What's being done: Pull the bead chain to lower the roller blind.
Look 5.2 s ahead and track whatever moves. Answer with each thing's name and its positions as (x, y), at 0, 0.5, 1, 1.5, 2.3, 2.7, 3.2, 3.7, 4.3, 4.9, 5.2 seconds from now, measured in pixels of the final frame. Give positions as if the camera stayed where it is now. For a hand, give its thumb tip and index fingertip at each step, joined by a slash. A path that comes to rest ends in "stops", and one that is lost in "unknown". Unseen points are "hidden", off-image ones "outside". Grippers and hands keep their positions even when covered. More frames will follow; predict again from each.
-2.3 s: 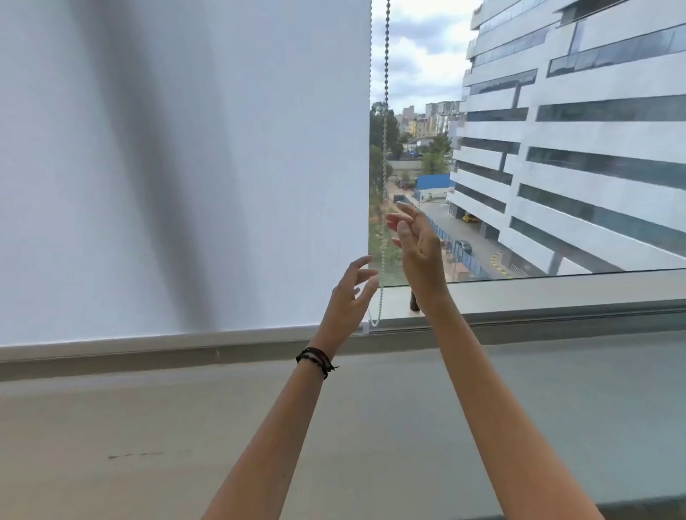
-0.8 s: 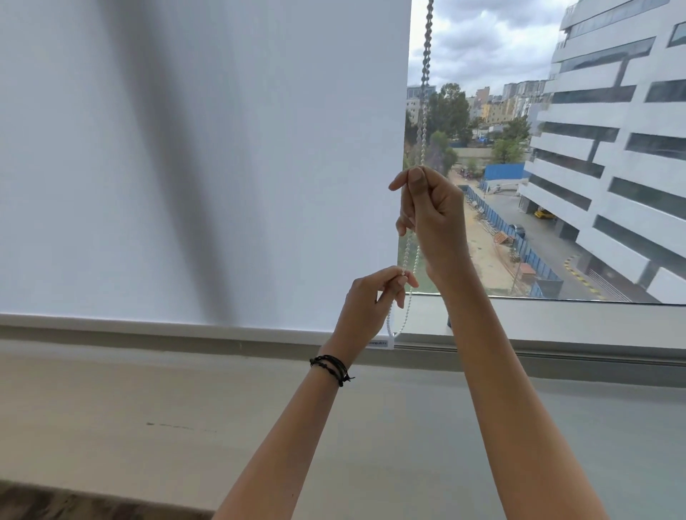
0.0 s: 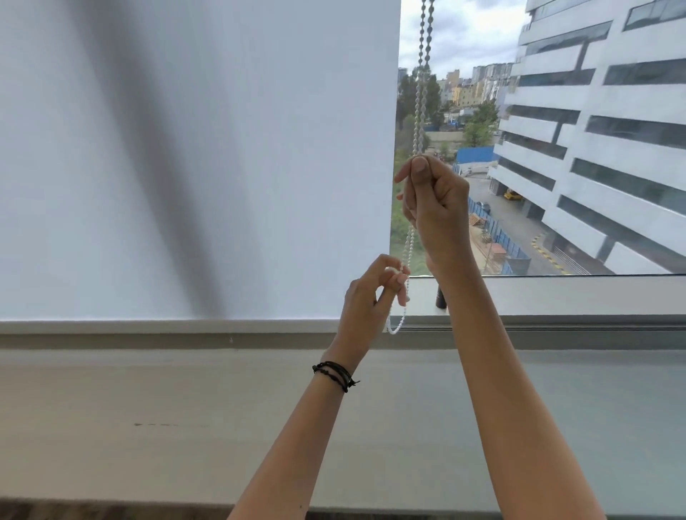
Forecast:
white bead chain: (418, 148) (408, 167) (405, 182) (401, 189) (419, 179) (439, 161) (441, 175) (407, 189) (401, 172) (408, 181) (419, 160)
white roller blind: (197, 166) (199, 176) (199, 182) (199, 173) (193, 153) (193, 153) (193, 153) (204, 159) (198, 152) (192, 137) (167, 107)
left hand: (402, 270)/(407, 274) (390, 285)/(401, 295) (386, 302)/(397, 315) (388, 326)/(397, 337) (370, 220)/(384, 215) (434, 111)/(446, 99) (451, 135)/(471, 134) (409, 140)/(430, 137) (396, 180)/(413, 180) (395, 243)/(409, 246) (403, 243)/(418, 248)
right hand: (413, 160)/(394, 179) (400, 178)/(380, 196) (395, 215)/(377, 232) (398, 253)/(383, 268) (407, 273)/(387, 283) (406, 268)/(389, 272) (393, 276)/(381, 281) (394, 285)/(383, 293) (386, 303)/(376, 310) (380, 336)/(370, 337) (426, 262)/(405, 264)

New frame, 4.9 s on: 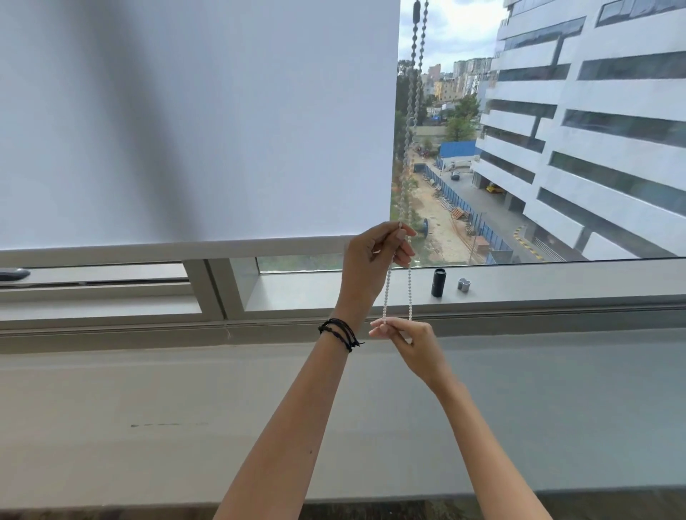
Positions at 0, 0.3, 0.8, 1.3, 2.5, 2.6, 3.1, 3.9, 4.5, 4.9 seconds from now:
white bead chain: (408, 172) (420, 151) (406, 122) (417, 116) (390, 126) (395, 114) (393, 126) (397, 115) (395, 128) (386, 126)
white roller blind: (197, 129) (175, 97) (175, 97) (171, 90) (154, 44) (154, 44) (163, 35) (176, 32) (171, 19) outside
left hand: (397, 233)/(411, 235) (406, 233)/(420, 236) (401, 229)/(416, 233) (397, 237)/(412, 242) (367, 89)/(387, 74) (387, 53)/(402, 44) (393, 68)/(415, 69) (393, 131)/(411, 137) (390, 201)/(404, 204) (376, 201)/(389, 204)
right hand: (381, 325)/(372, 327) (427, 250)/(407, 253) (411, 107)/(399, 91) (416, 129)/(395, 142) (394, 210)/(377, 217) (393, 210)/(376, 217) (393, 216)/(376, 224) (397, 254)/(381, 259) (392, 293)/(382, 300) (387, 268)/(382, 273)

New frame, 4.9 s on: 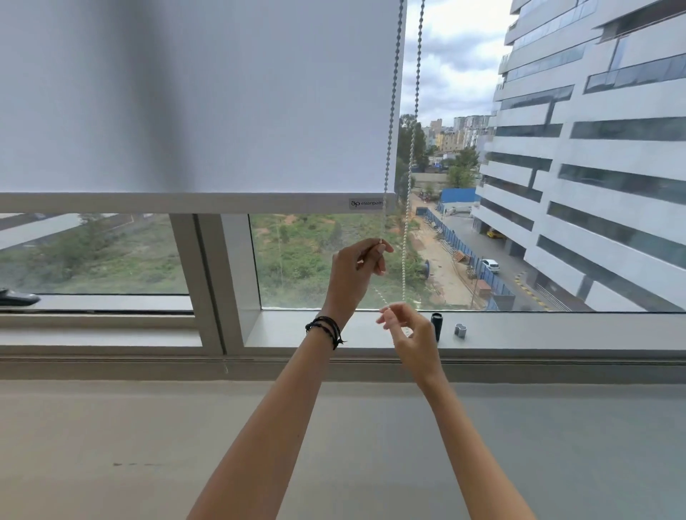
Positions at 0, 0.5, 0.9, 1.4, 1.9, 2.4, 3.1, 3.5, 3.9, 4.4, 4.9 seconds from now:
white bead chain: (387, 182) (386, 174) (395, 155) (410, 164) (404, 157) (401, 177) (407, 176) (401, 182) (417, 182) (401, 191) (402, 179)
white roller blind: (199, 106) (199, 106) (199, 106) (183, 71) (198, 76) (201, 74) (193, 63) (199, 54) (199, 54) (207, 64) (210, 57)
left hand: (376, 247)/(388, 250) (375, 245)/(389, 252) (379, 246)/(392, 253) (394, 253)/(407, 259) (389, 286)/(401, 293) (390, 309)/(399, 319) (384, 298)/(397, 293) (388, 137)/(389, 128) (413, 134)/(425, 142) (398, 141)/(412, 147) (398, 175)/(412, 181)
right hand: (385, 310)/(380, 314) (408, 140)/(403, 124) (397, 104)/(384, 104) (415, 114)/(396, 120) (403, 169)/(388, 176) (402, 199)/(387, 206) (403, 226)/(391, 233) (399, 231)/(382, 234) (399, 229)/(384, 234) (394, 234)/(380, 240) (395, 262)/(381, 265)

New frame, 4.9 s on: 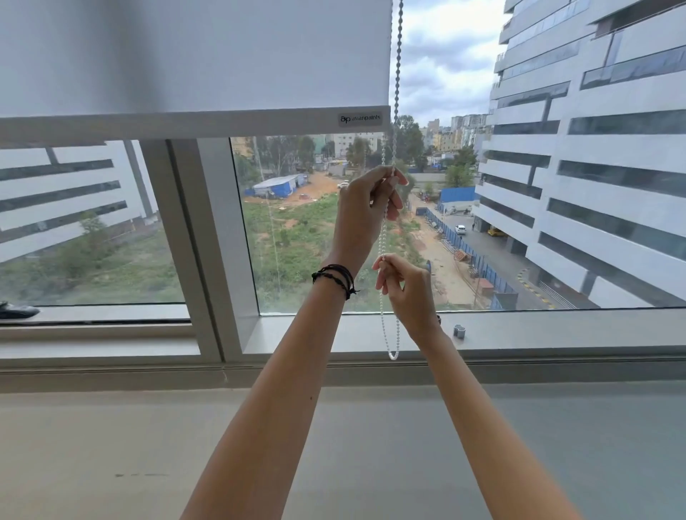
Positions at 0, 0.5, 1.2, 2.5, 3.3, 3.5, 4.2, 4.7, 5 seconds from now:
white bead chain: (392, 182) (385, 185) (388, 161) (401, 101) (388, 130) (387, 129) (392, 120) (413, 99) (407, 113)
white roller blind: (195, 69) (191, 53) (143, 9) outside outside outside outside outside outside
left hand: (388, 179)/(402, 184) (378, 228)/(390, 232) (377, 234)/(389, 237) (384, 247)/(392, 257) (379, 289)/(388, 301) (375, 319)/(385, 332) (358, 154)/(375, 151) (416, 65)/(422, 70) (406, 76)/(421, 91)
right hand: (389, 265)/(375, 269) (383, 308)/(369, 308) (408, 211)/(396, 200) (400, 115)/(386, 136) (385, 171)/(376, 191) (384, 213)/(376, 231) (392, 225)/(384, 243) (405, 225)/(399, 243) (401, 223)/(395, 241)

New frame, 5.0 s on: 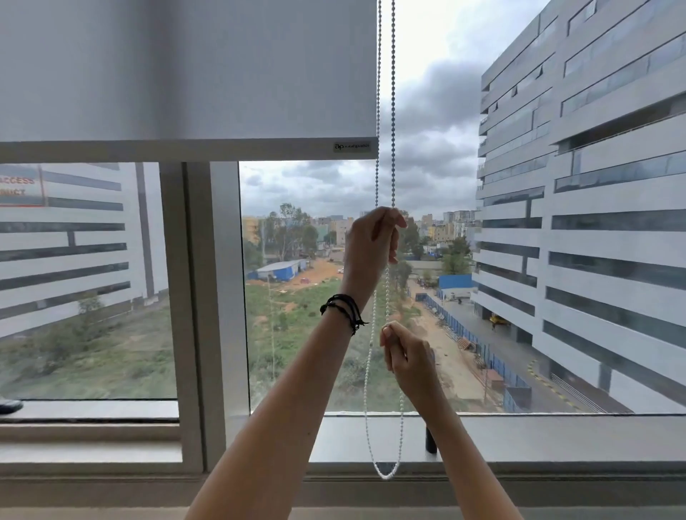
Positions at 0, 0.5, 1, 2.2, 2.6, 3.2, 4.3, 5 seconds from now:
white bead chain: (390, 241) (377, 236) (377, 237) (387, 238) (383, 242) (371, 233) (366, 239) (366, 231)
white roller blind: (189, 80) (185, 75) (176, 73) (168, 54) (172, 50) (164, 25) (168, 20) (174, 9)
left hand: (388, 216)/(400, 227) (375, 252)/(387, 265) (374, 287)/(385, 300) (377, 283)/(385, 297) (374, 299)/(385, 312) (363, 350)/(373, 363) (363, 215)/(373, 217) (360, 256)/(372, 263)
right hand: (389, 329)/(384, 347) (375, 360)/(369, 377) (367, 379)/(361, 395) (393, 204)/(376, 200) (387, 218)/(370, 220) (374, 279)/(361, 282) (367, 300)/(353, 304) (361, 328)/(351, 339)

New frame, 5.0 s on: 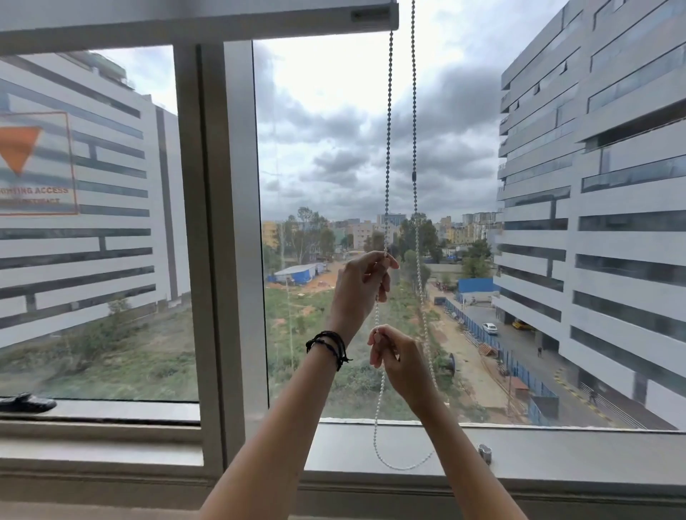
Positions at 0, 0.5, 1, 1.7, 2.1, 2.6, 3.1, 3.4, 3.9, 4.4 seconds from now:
white bead chain: (387, 236) (382, 238) (389, 251) (385, 263) (387, 266) (399, 265) (388, 229) (376, 207) (374, 228) (381, 237)
white roller blind: (198, 20) (153, 17) hidden hidden hidden hidden hidden outside outside hidden
left hand: (381, 261)/(393, 269) (375, 298)/(388, 309) (382, 345)/(394, 357) (375, 377)/(387, 388) (378, 375)/(391, 389) (387, 376)/(402, 387) (377, 344)/(392, 349) (365, 199)/(374, 198) (374, 199)/(383, 208) (377, 244)/(387, 251)
right hand: (382, 336)/(372, 346) (378, 372)/(369, 380) (386, 413)/(377, 423) (393, 399)/(380, 398) (394, 290)/(385, 275) (398, 286)/(383, 285) (391, 276)/(379, 286) (376, 274)/(366, 286) (374, 281)/(364, 290) (380, 318)/(369, 327)

